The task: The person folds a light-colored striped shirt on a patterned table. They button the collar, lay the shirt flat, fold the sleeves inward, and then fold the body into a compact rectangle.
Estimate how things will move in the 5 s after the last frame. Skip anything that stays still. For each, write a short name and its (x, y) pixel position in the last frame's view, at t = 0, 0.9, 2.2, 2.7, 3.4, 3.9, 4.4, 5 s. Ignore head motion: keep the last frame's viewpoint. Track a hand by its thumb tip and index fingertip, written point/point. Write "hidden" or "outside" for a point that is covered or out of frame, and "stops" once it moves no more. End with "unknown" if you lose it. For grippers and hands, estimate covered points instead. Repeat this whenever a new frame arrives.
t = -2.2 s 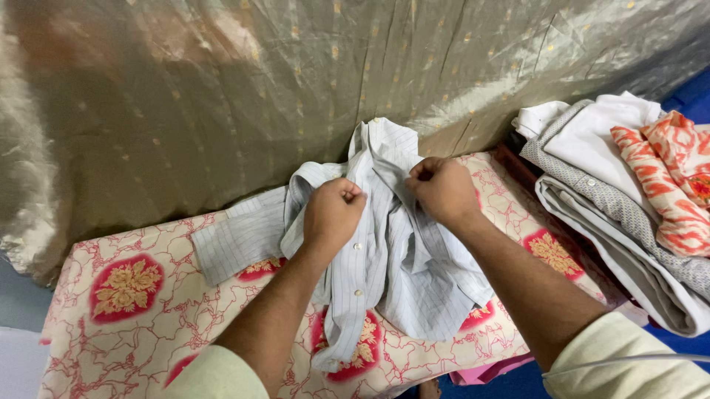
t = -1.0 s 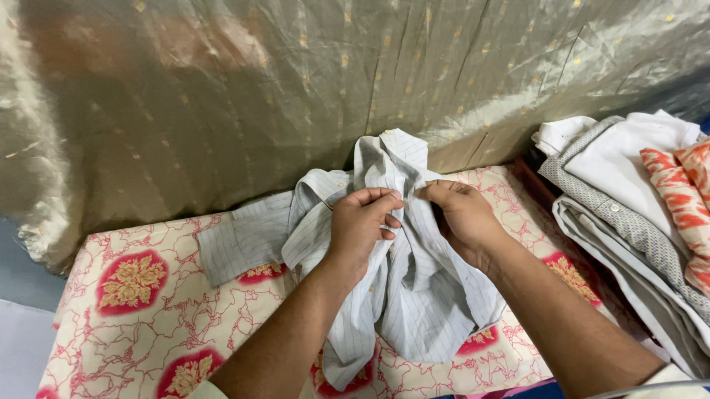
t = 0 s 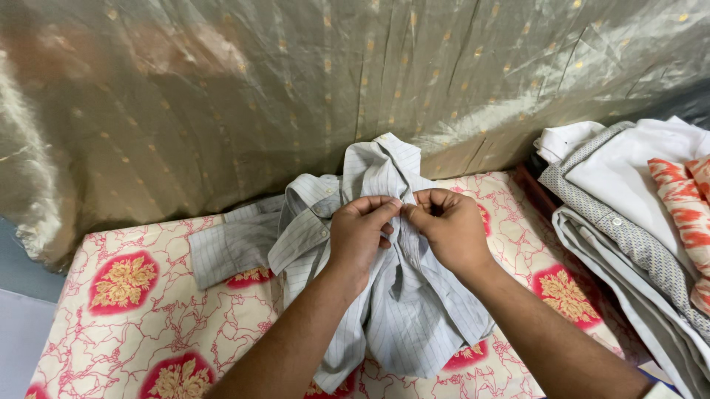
light grey striped shirt: (390, 260) (398, 260) (385, 263) (388, 265) (365, 279) (361, 255) (355, 264) (357, 257)
left hand: (396, 204)/(399, 207) (403, 211)/(406, 215) (390, 212)/(393, 219) (385, 215)/(392, 224) (375, 207)/(378, 215) (318, 154)/(321, 167) (340, 246)/(330, 236) (343, 258)/(333, 257)
right hand: (408, 209)/(405, 210) (412, 220)/(412, 224) (397, 224)/(397, 226) (396, 225)/(394, 222) (371, 259)/(383, 239) (467, 246)/(464, 227) (376, 274)/(379, 253) (372, 255)/(374, 233)

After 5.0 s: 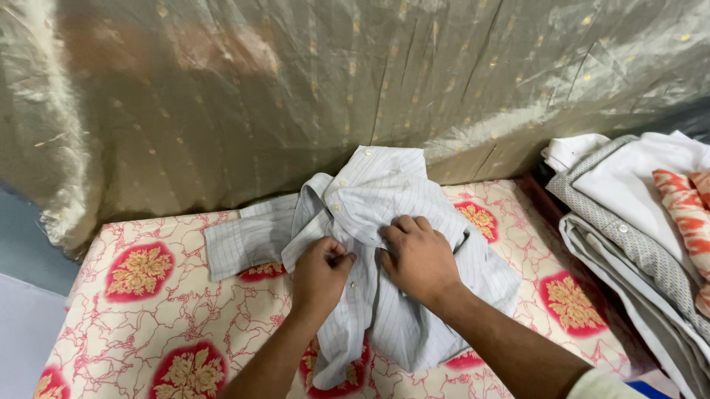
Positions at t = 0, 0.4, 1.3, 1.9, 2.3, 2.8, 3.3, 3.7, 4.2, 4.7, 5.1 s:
light grey striped shirt: (366, 257) (376, 256) (382, 250) (382, 260) (382, 264) (417, 262) (406, 256) (403, 253) (406, 249) (404, 242) (402, 242)
left hand: (352, 258)/(342, 257) (369, 275)/(360, 274) (374, 260)/(376, 262) (379, 267)/(377, 265) (387, 246)/(383, 245) (418, 218)/(414, 216) (370, 235)/(368, 235) (412, 262)/(415, 265) (411, 260)/(413, 263) (407, 252)/(412, 257) (399, 255)/(404, 257)
right hand: (381, 255)/(384, 234) (395, 259)/(394, 256) (385, 272)/(382, 272) (388, 274)/(390, 279) (400, 256)/(399, 256) (439, 206)/(429, 207) (464, 200)/(463, 199) (425, 265)/(426, 258) (427, 266)/(424, 260) (418, 261)/(415, 259) (416, 263)/(413, 272)

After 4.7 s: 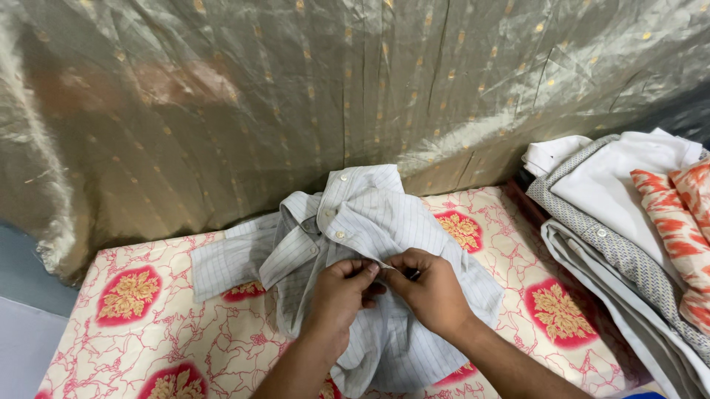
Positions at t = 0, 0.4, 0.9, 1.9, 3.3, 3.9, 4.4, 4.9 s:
light grey striped shirt: (372, 255) (370, 255) (371, 259) (368, 261) (354, 277) (357, 280) (366, 284) (387, 281)
left hand: (374, 266)/(381, 269) (368, 268)/(374, 270) (379, 277)/(379, 279) (373, 269)/(371, 271) (335, 267)/(328, 258) (346, 267)/(340, 266) (343, 263)/(344, 265) (387, 274)/(381, 278)
right hand: (384, 274)/(383, 272) (384, 276)/(383, 285) (384, 282)/(385, 279) (379, 289)/(372, 271) (355, 258)/(354, 241) (362, 262)/(363, 257) (369, 201)/(358, 209) (409, 231)/(409, 223)

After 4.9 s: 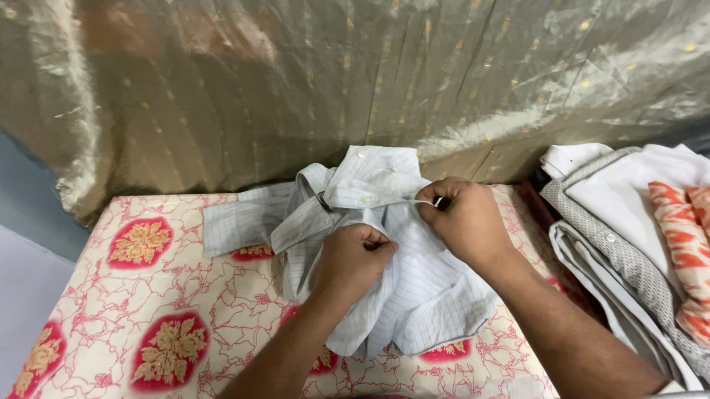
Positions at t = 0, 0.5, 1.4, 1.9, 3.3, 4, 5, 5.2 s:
light grey striped shirt: (394, 253) (366, 230) (357, 242) (349, 236) (368, 224) (357, 233) stops
left hand: (396, 246)/(389, 250) (403, 248)/(406, 255) (393, 265)/(400, 269) (415, 237)/(420, 242) (432, 209)/(438, 214) (428, 215)/(430, 212) (430, 207)/(430, 204) (429, 206)/(431, 203)
right hand: (422, 208)/(423, 200) (414, 254)/(410, 252) (401, 273)/(398, 269) (452, 230)/(433, 231) (455, 208)/(444, 210) (445, 219)/(434, 215) (448, 205)/(435, 206) (461, 206)/(439, 206)

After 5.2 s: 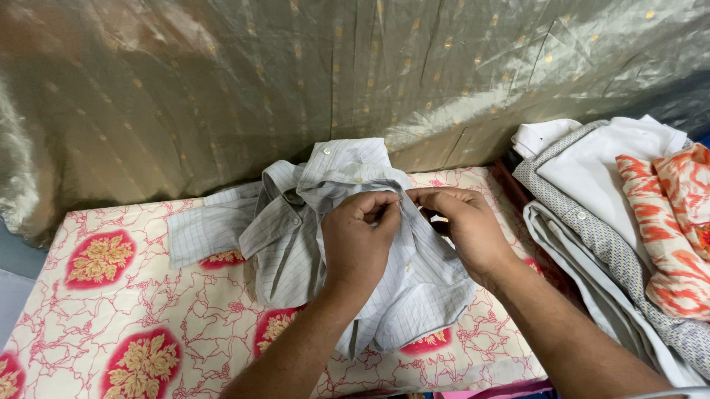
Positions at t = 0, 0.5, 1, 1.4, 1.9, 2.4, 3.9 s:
light grey striped shirt: (319, 238) (321, 238) (330, 229) (330, 231) (316, 235) (315, 244) (278, 290)
left hand: (397, 204)/(398, 200) (396, 215)/(393, 213) (376, 222)/(378, 224) (371, 231)/(366, 223) (366, 264)/(358, 254) (335, 293)/(348, 289) (295, 167)/(307, 164)
right hand: (431, 200)/(409, 202) (397, 223)/(399, 217) (389, 237)/(390, 228) (387, 235)/(383, 238) (382, 262)/(375, 262) (349, 242)/(369, 214) (404, 344)/(406, 340)

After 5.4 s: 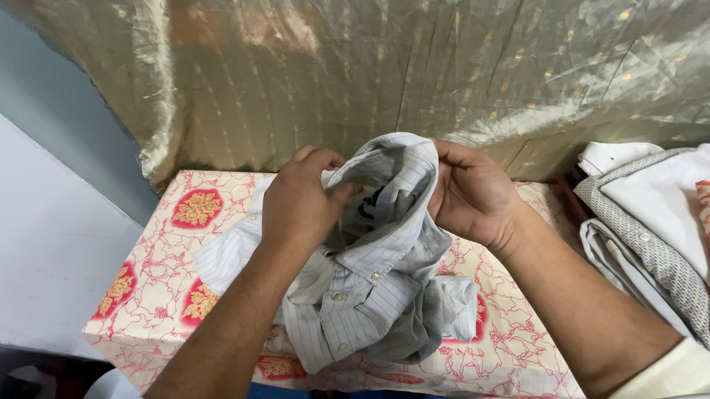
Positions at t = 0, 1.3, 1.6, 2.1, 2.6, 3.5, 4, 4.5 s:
light grey striped shirt: (372, 266) (393, 281) (415, 245) (455, 255) (426, 235) (435, 232) (407, 191) (377, 257)
left hand: (355, 183)/(336, 161) (434, 243)/(437, 233) (408, 158)/(414, 119) (421, 219)/(441, 193) (514, 142)/(479, 118) (351, 259)/(353, 238) (245, 230)/(247, 201) (347, 192)/(333, 189)
right hand: (429, 146)/(397, 153) (493, 140)/(483, 139) (524, 137)/(486, 143) (606, 181)/(567, 177) (490, 183)/(488, 151) (697, 113)/(664, 133) (613, 123)/(586, 134) (550, 221)/(553, 220)

